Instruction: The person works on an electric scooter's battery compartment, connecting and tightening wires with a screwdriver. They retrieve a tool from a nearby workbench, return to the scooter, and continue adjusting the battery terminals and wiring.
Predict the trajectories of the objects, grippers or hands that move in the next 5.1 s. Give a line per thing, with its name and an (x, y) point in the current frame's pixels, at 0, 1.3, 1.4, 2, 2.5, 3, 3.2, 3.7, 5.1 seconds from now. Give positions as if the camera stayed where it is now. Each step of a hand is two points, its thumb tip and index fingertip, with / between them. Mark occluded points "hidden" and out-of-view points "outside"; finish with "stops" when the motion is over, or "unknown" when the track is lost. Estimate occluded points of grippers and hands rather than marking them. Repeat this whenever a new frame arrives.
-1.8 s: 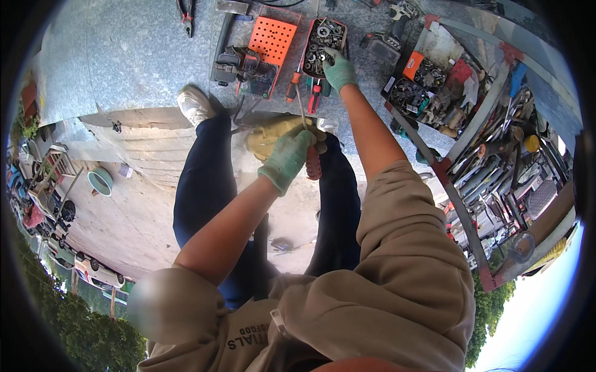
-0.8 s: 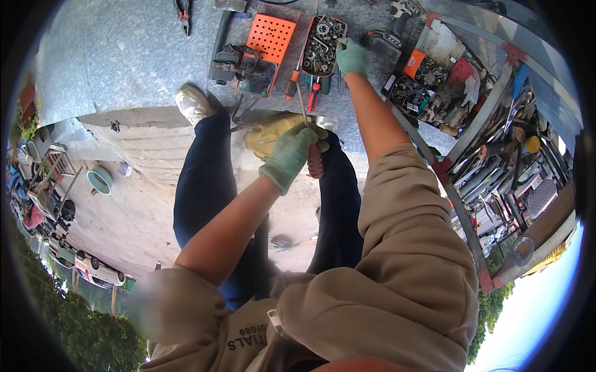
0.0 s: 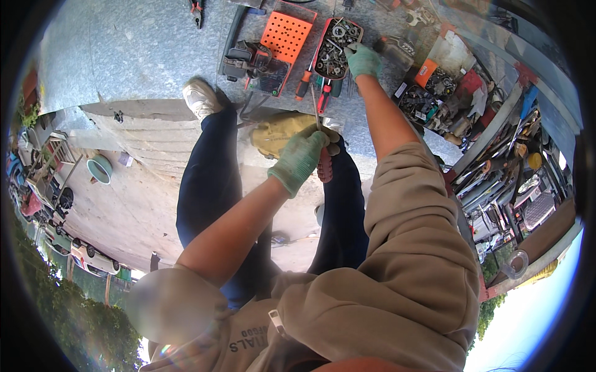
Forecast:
red-handled screwdriver: (322, 147) (241, 364) (255, 370) (209, 329) (112, 323) (110, 307) (119, 307) (141, 291) (193, 297)
small metal screw: (346, 47) outside outside hidden hidden hidden hidden hidden hidden
left hand: (324, 137)/(334, 139) outside/(253, 363) outside/(249, 363) (188, 323)/(180, 313) (125, 304)/(120, 296) (140, 315)/(139, 311) (147, 314)/(146, 312) (161, 295)/(162, 294) (210, 299)/(211, 298)
right hand: (344, 50)/(349, 47) outside outside (224, 345)/(221, 336) (113, 332)/(105, 319) (107, 310)/(105, 304) (116, 309)/(116, 305) (138, 292)/(138, 290) (192, 297)/(191, 295)

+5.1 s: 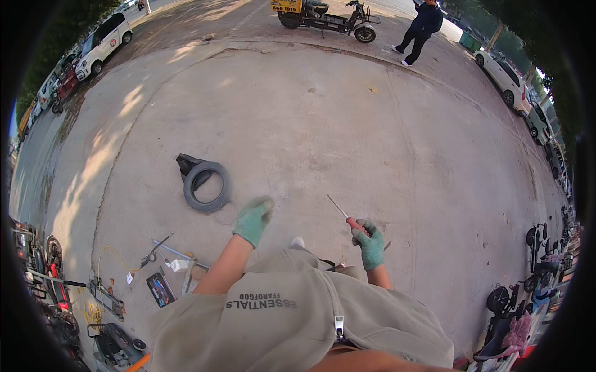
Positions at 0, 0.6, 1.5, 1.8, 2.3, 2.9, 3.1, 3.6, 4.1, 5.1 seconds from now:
red-handled screwdriver: (348, 219) (337, 87) (325, 24) (331, 23) (297, 1) outside outside outside outside outside
left hand: (269, 201)/(269, 195) (280, 84)/(281, 84) (295, 31)/(295, 32) (303, 14)/(304, 15) (276, 8)/(275, 10) outside outside outside outside outside
right hand: (353, 232)/(356, 223) (341, 87)/(343, 89) (327, 24)/(328, 26) (333, 22)/(334, 25) (299, 1)/(300, 2) outside outside outside outside outside

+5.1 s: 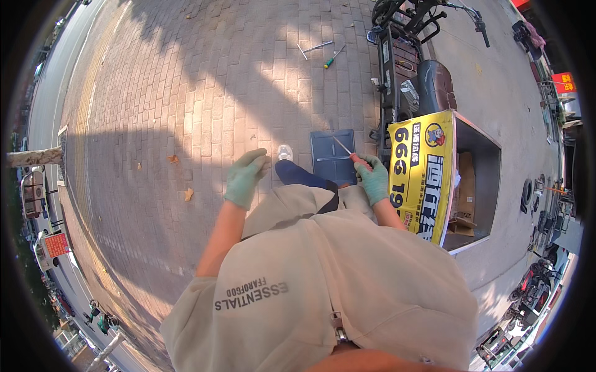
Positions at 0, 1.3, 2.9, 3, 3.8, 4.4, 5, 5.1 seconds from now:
red-handled screwdriver: (354, 156) (404, 51) (408, 54) (409, 54) hidden hidden hidden hidden
left hand: (262, 158)/(263, 152) (369, 12)/(369, 14) (387, 29)/(389, 31) (388, 30)/(389, 31) (397, 39)/(398, 43) stops
right hand: (354, 164)/(358, 157) (399, 46)/(403, 47) (403, 52)/(405, 51) (404, 51)/(405, 50) (396, 49)/(399, 45) (398, 49)/(399, 43) (401, 43)/(406, 44) (400, 44)/(405, 43)

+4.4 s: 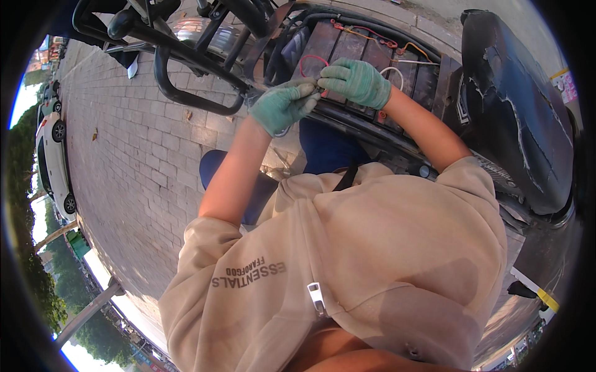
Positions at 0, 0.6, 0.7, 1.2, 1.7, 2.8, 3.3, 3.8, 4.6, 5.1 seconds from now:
red-handled screwdriver: hidden hidden hidden hidden (364, 37) (355, 60) (352, 60) stops
left hand: (304, 87)/(313, 81) (311, 81)/(317, 76) (310, 83)/(317, 77) (315, 83)/(313, 79) (324, 83)/(331, 78) (323, 83)/(330, 84) (323, 83)/(329, 82) (324, 80)/(329, 84) stops
right hand: (334, 88)/(320, 82) (316, 73)/(315, 52) (317, 75)/(312, 54) (318, 76)/(308, 57) (351, 47)/(362, 36) (338, 66)/(346, 61) (338, 64)/(347, 62) (340, 58)/(345, 53) (339, 53)/(346, 54) (339, 52)/(346, 54)

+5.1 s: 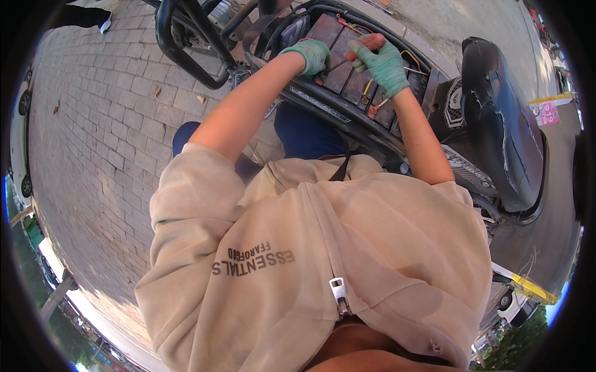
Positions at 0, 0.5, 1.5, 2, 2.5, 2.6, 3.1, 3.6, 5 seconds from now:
red-handled screwdriver: (355, 53) (349, 51) (344, 62) (339, 60) (350, 70) (349, 67) (343, 59) (343, 79) (341, 58)
short red battery wire: (306, 39) (312, 44) (325, 55) (319, 47) (314, 38) stops
left hand: (319, 67)/(323, 73) (318, 70)/(321, 71) (316, 55)/(330, 49) (320, 59)/(329, 56) (293, 56)/(302, 48) (293, 59)/(304, 51) (289, 51)/(296, 44) (305, 67)/(317, 59) (312, 68)/(334, 54)
right hand: (349, 44)/(353, 48) (339, 56)/(344, 48) (351, 65)/(348, 61) (355, 61)/(345, 60) (365, 74)/(358, 70) (362, 71)/(357, 67) (350, 60)/(343, 52) (351, 90)/(346, 83) (349, 58)/(346, 52)

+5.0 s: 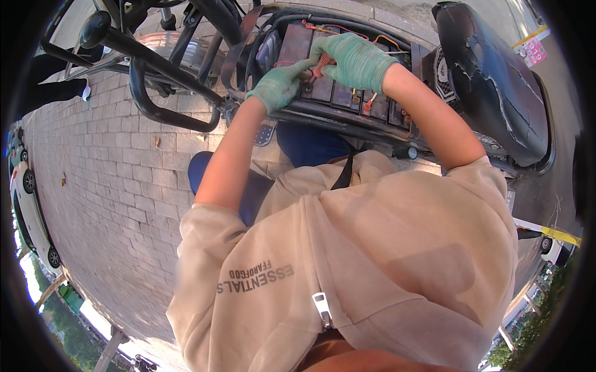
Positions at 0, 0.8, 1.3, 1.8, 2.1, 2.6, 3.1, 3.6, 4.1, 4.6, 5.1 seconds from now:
left hand: (296, 83)/(312, 62) (294, 84)/(311, 66) (290, 84)/(309, 64) (292, 82)/(306, 65) (294, 81)/(306, 67) (294, 81)/(305, 63) (293, 81)/(308, 61) (293, 81)/(310, 61) (297, 79)/(311, 64) (270, 71)/(277, 49) (290, 71)/(302, 56)

